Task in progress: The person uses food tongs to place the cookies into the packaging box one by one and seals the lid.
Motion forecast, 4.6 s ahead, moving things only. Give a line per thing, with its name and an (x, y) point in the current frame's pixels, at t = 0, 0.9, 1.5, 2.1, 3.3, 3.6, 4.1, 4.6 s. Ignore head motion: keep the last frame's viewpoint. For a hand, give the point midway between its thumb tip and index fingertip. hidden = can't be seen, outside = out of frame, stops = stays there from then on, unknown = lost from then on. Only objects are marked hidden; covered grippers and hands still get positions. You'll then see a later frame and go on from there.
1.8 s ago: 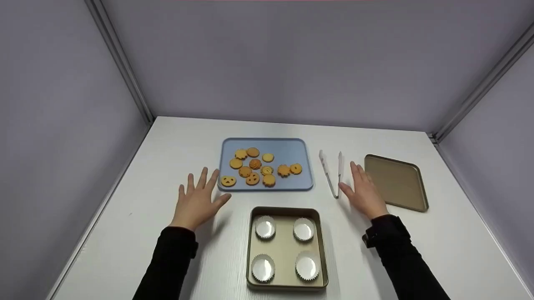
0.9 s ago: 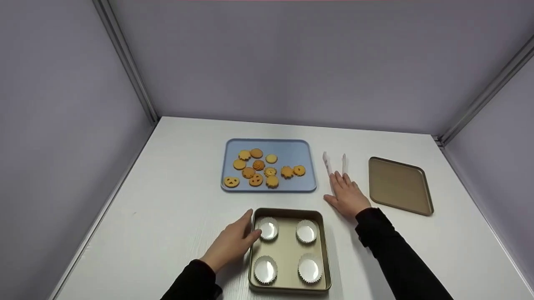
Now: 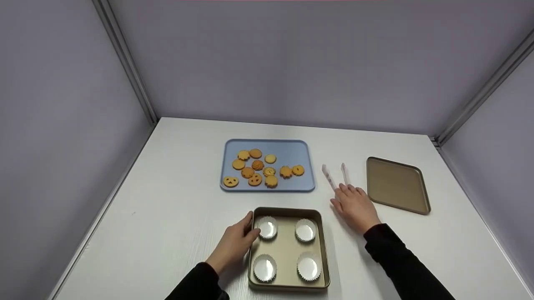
pale pink food tongs: (338, 179) (339, 182) (331, 176) (313, 179) (309, 177) (311, 176) (316, 178) (323, 199)
round cookie with a dark center dot: (298, 170) (298, 170) (298, 170) (298, 170) (298, 172) (298, 170) (300, 172) (304, 195)
right hand: (333, 196) (341, 186) (334, 179) (315, 182) (312, 180) (314, 180) (321, 185) (331, 203)

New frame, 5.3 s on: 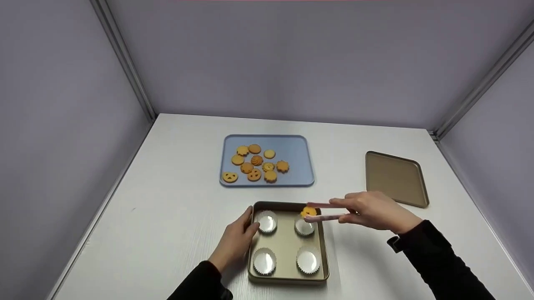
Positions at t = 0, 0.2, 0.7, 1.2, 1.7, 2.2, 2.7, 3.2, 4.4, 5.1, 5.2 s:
pale pink food tongs: (326, 212) (326, 215) (321, 219) (318, 221) (315, 221) (317, 221) (321, 212) (313, 186) (297, 172) (292, 170) (291, 171)
round cookie with a dark center dot: (309, 213) (309, 218) (306, 222) (303, 223) (300, 223) stops
right hand: (333, 213) (333, 219) (330, 223) (327, 224) (325, 224) (327, 224) (326, 215) (320, 190) (302, 178) (297, 175) (296, 175)

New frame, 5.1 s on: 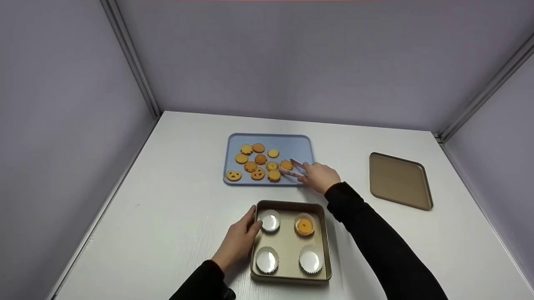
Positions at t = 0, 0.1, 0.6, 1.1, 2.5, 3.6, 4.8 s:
pale pink food tongs: (295, 170) (295, 170) (297, 170) (302, 168) (297, 207) (285, 217) (298, 187)
orange flower-shaped cookie: (286, 165) (286, 165) (287, 166) (290, 162) (280, 207) (270, 218) (270, 222)
right hand: (300, 175) (300, 174) (302, 173) (307, 173) (305, 208) (291, 217) (304, 190)

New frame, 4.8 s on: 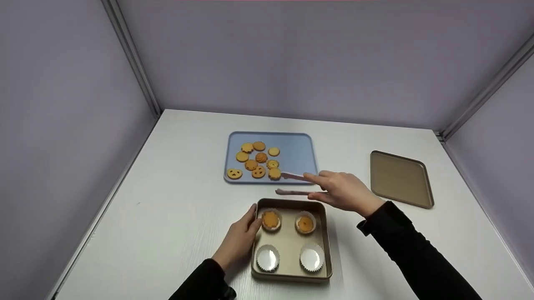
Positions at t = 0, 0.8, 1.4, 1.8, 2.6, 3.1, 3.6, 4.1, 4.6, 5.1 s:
pale pink food tongs: (299, 185) (289, 170) (286, 175) (286, 174) (300, 173) (307, 172) (325, 187) (340, 224) (335, 251) (327, 253)
golden scalloped cookie: (275, 173) (275, 173) (275, 173) (276, 172) (287, 168) (291, 166) (307, 182) (318, 222) (317, 254) (312, 256)
right hand: (305, 188) (293, 175) (291, 180) (291, 180) (304, 177) (312, 177) (332, 193) (345, 225) (344, 253) (335, 254)

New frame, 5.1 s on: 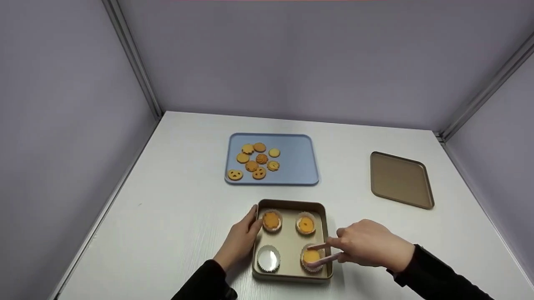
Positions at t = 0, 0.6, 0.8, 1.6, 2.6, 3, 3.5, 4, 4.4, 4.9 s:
pale pink food tongs: (326, 253) (321, 247) (321, 247) (326, 237) (311, 184) (302, 165) (293, 163) (288, 168) (286, 168) (282, 167)
right hand: (334, 254) (333, 248) (333, 249) (333, 240) (319, 189) (309, 171) (296, 167) (293, 172) (291, 173) (286, 171)

